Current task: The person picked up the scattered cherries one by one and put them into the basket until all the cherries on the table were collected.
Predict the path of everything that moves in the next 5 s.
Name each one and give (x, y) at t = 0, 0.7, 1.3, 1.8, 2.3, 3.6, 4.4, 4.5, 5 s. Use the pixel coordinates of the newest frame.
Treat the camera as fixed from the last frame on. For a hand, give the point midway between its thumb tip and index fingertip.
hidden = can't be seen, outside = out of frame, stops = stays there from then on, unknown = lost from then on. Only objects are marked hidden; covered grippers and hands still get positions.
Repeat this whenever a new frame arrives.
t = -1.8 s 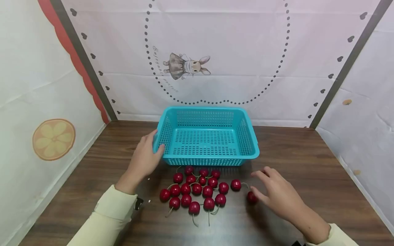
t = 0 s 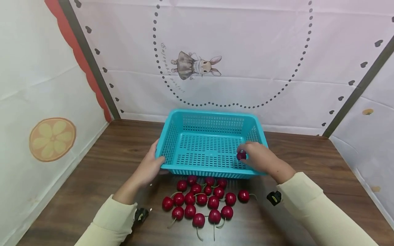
turquoise plastic basket: (212, 144) (215, 150) (217, 150) stops
red cherry: (241, 155) (242, 170) (249, 174) stops
red cherry: (167, 204) (167, 204) (167, 204) (167, 204) (167, 204) (167, 203) (189, 157) (189, 157) (190, 166)
left hand: (156, 145) (158, 149) (158, 149) (161, 150) (156, 148) (163, 204) (184, 158) (185, 158) (186, 168)
right hand: (230, 157) (231, 172) (255, 141) (263, 153) stops

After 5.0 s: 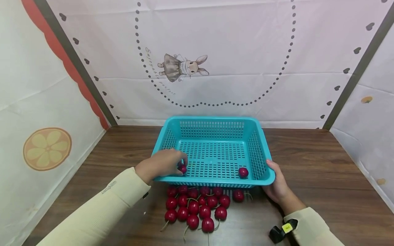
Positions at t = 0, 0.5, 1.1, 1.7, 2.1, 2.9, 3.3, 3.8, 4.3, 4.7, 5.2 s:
red cherry: (171, 215) (171, 215) (171, 215) (171, 215) (171, 215) (172, 216) (173, 215) (171, 212) (175, 173) (179, 154) (181, 160)
left hand: (178, 170) (179, 172) (179, 163) (178, 188) (172, 211) (169, 218) (169, 218) (169, 211) (173, 172) (177, 154) (179, 159)

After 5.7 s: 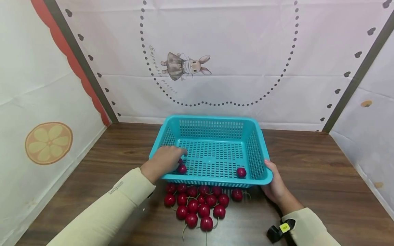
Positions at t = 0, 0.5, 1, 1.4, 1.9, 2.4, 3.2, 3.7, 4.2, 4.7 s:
red cherry: (169, 200) (169, 200) (169, 200) hidden hidden hidden hidden (175, 182) (177, 153) (178, 153)
left hand: (178, 159) (179, 159) (179, 158) (177, 191) (170, 211) (165, 203) (164, 203) (173, 184) (174, 154) (174, 156)

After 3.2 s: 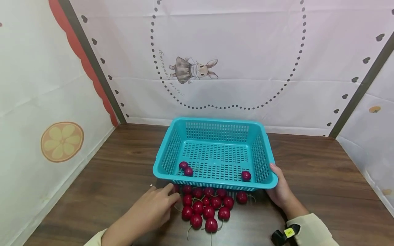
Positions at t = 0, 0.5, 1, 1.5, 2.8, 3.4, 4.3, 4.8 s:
red cherry: hidden (181, 182) (183, 154) (183, 155) (183, 164) stops
red cherry: (211, 226) (211, 226) (211, 226) (211, 226) (211, 226) (211, 226) (218, 232) (222, 236)
left hand: (169, 203) (179, 184) (179, 155) (180, 157) (182, 153) (209, 212) (214, 232) (221, 237)

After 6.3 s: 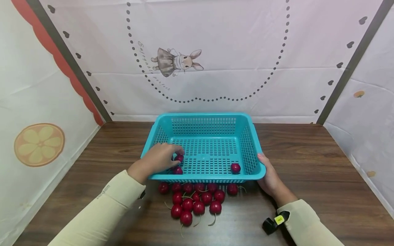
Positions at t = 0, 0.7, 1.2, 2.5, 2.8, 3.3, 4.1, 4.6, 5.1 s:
red cherry: (179, 158) (180, 162) (181, 167) stops
red cherry: (164, 188) (164, 188) (164, 188) hidden (164, 190) (163, 194) (162, 198) (175, 184) (175, 150)
left hand: (176, 158) (177, 160) (181, 161) (158, 193) (158, 190) (156, 195) (156, 200) (170, 182) (171, 153)

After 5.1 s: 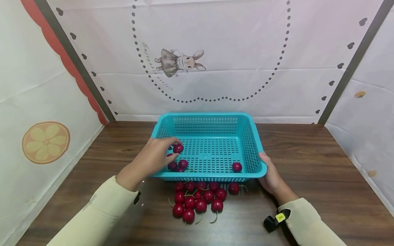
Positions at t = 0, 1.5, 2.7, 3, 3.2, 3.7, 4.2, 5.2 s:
red cherry: (178, 148) (181, 159) (181, 159) (181, 159) (181, 159) (181, 159) (181, 159) hidden
red cherry: (217, 206) (217, 206) hidden hidden hidden hidden (225, 208) (196, 158)
left hand: (173, 151) (180, 148) (219, 204) (216, 205) (215, 206) (213, 208) (220, 209) (194, 160)

